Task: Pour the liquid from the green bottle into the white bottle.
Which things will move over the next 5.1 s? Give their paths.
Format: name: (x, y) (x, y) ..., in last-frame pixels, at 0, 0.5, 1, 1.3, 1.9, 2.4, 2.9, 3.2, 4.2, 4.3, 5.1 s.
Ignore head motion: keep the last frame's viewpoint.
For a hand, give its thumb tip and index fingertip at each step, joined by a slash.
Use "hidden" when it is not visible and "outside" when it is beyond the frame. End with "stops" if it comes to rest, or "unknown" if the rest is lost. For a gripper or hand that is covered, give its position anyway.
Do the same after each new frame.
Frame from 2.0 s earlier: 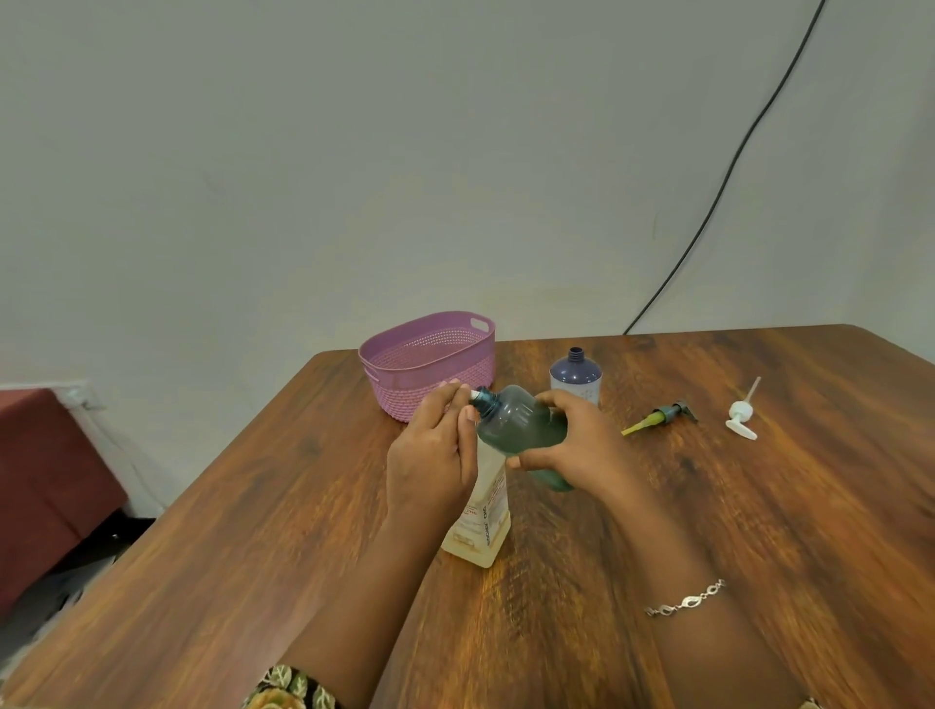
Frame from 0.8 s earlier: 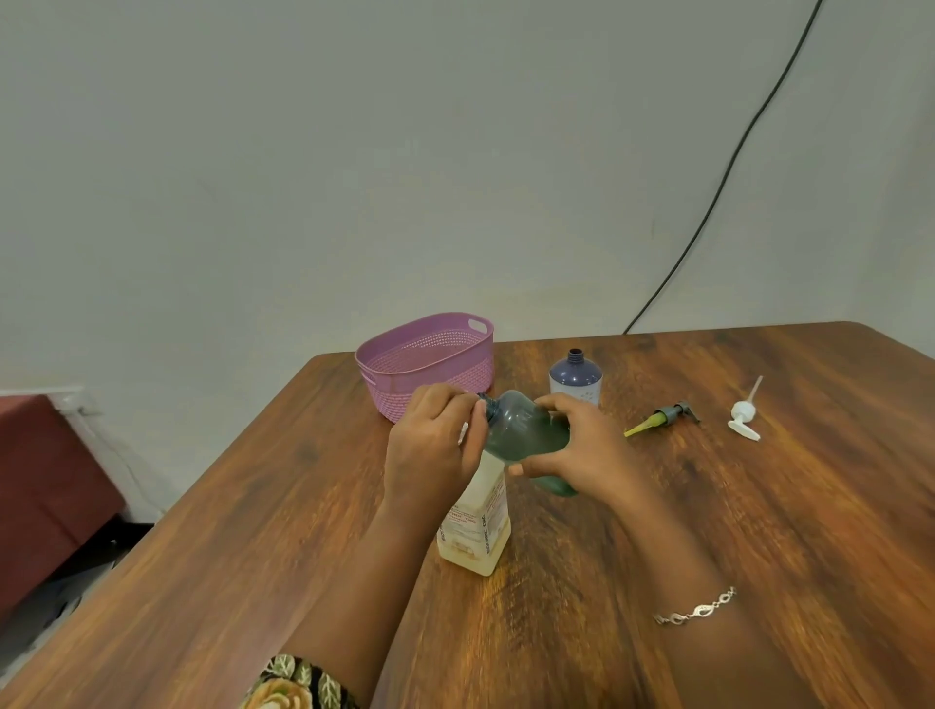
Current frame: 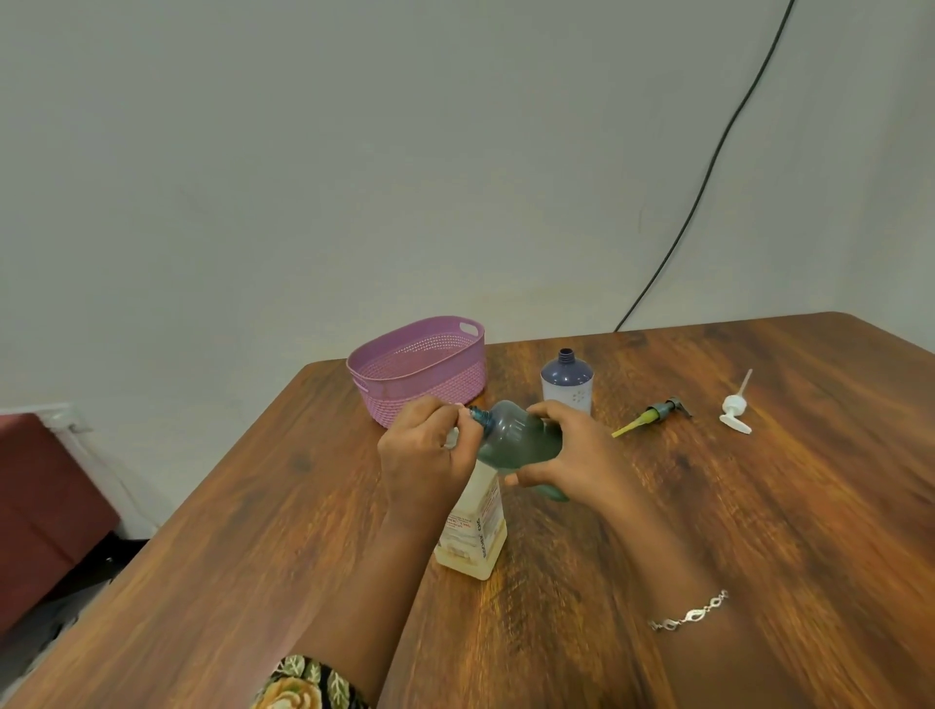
left hand: (461, 403)/(461, 426) (457, 401)/(458, 427) (459, 407)/(460, 422) (456, 397)/(460, 410) (457, 397)/(463, 410) (456, 392)/(464, 403) (456, 390)/(462, 403) (458, 407)/(464, 418) (454, 397)/(457, 422) (454, 399)/(458, 425) (451, 391)/(457, 410)

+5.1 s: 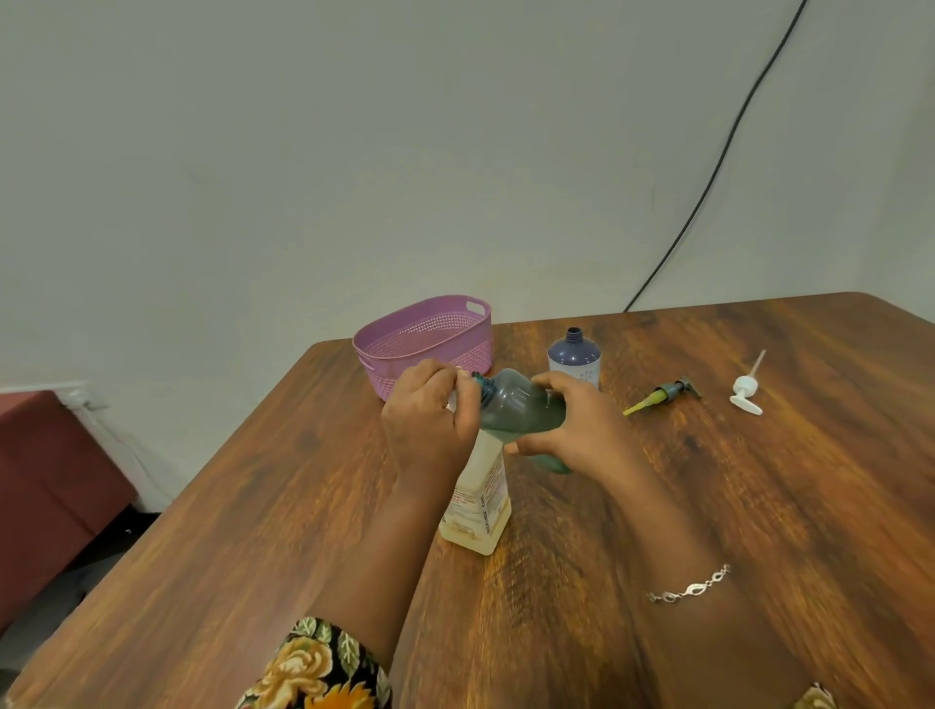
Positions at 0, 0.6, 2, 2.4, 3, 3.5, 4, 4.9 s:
left hand: (456, 368)/(462, 387) (452, 368)/(461, 390) (456, 377)/(465, 384) (461, 388)/(464, 396) (460, 393)/(464, 404) (463, 398)/(467, 397) (460, 397)/(463, 390) (457, 374)/(464, 383)

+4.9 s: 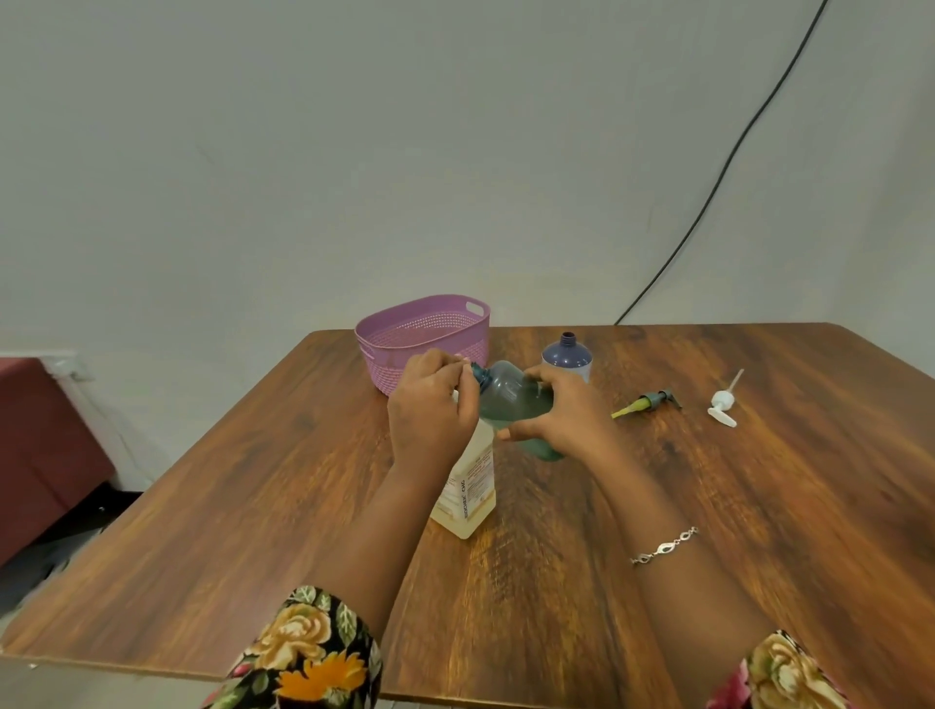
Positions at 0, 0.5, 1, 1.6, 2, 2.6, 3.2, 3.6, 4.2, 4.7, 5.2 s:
left hand: (463, 360)/(468, 371) (458, 358)/(466, 368) (458, 363)/(465, 371) (459, 358)/(466, 369) (463, 373)/(470, 378) (462, 360)/(468, 373) (454, 355)/(464, 372) (458, 375)/(466, 381) stops

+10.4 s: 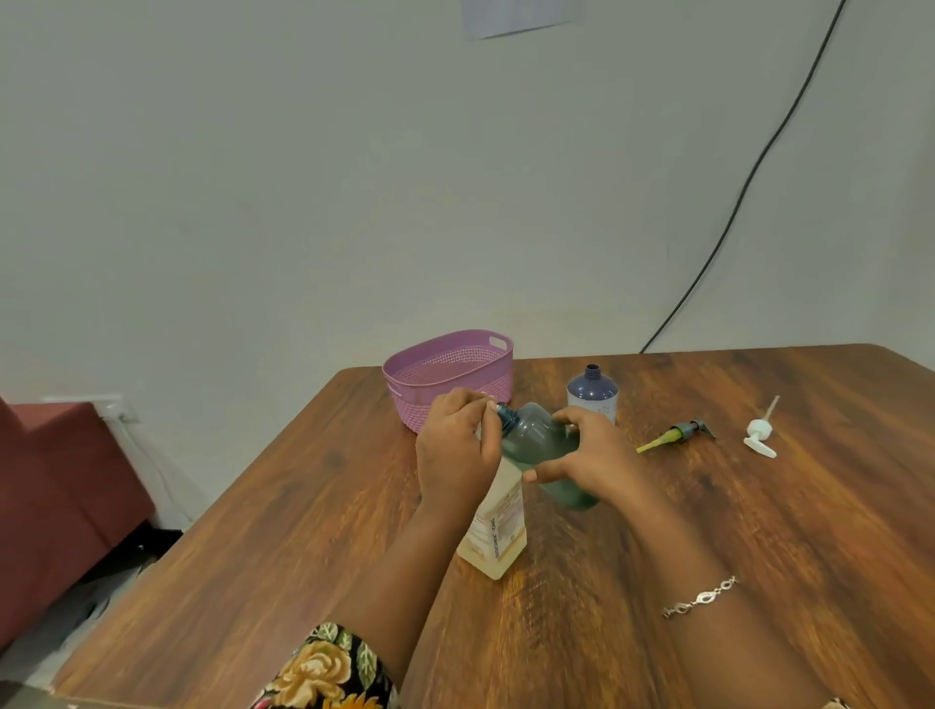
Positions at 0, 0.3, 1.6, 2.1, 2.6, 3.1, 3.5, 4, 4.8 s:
left hand: (487, 400)/(494, 405) (490, 416)/(495, 408) (490, 398)/(493, 409) (487, 405)/(490, 414) (498, 430)/(498, 417) (508, 450)/(473, 409) (521, 455)/(486, 377) (508, 463)/(500, 384) (512, 480)/(497, 378)

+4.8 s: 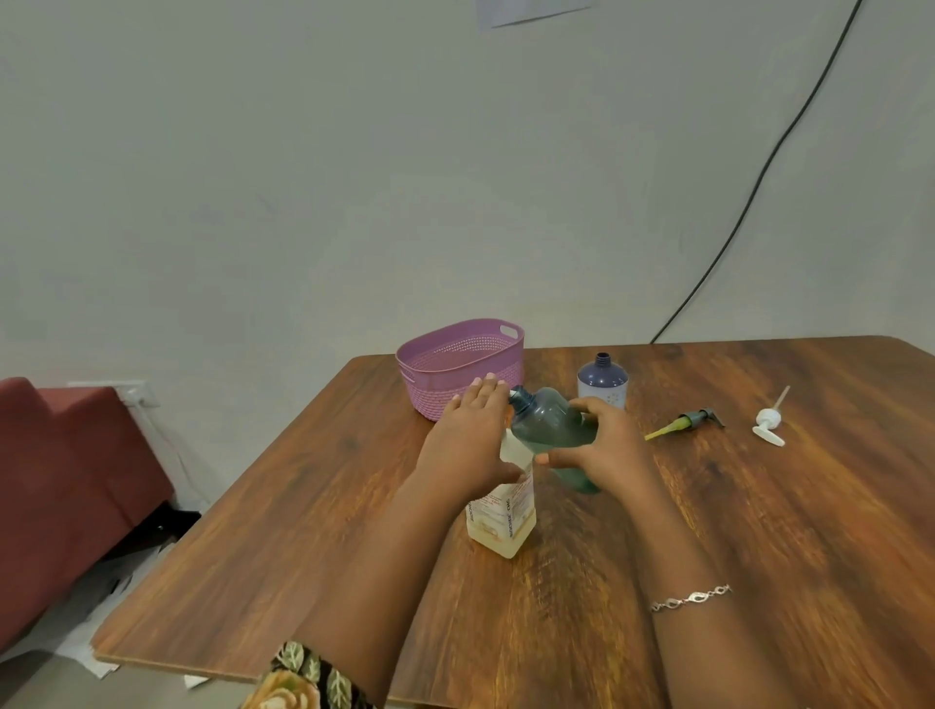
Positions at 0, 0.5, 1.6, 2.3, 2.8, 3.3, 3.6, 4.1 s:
left hand: (524, 461)/(511, 363) (529, 454)/(511, 360) (524, 450)/(517, 371) (505, 424)/(516, 386) (507, 442)/(500, 364) (466, 377)/(465, 382) (483, 371)/(482, 389) (483, 382)/(479, 376)

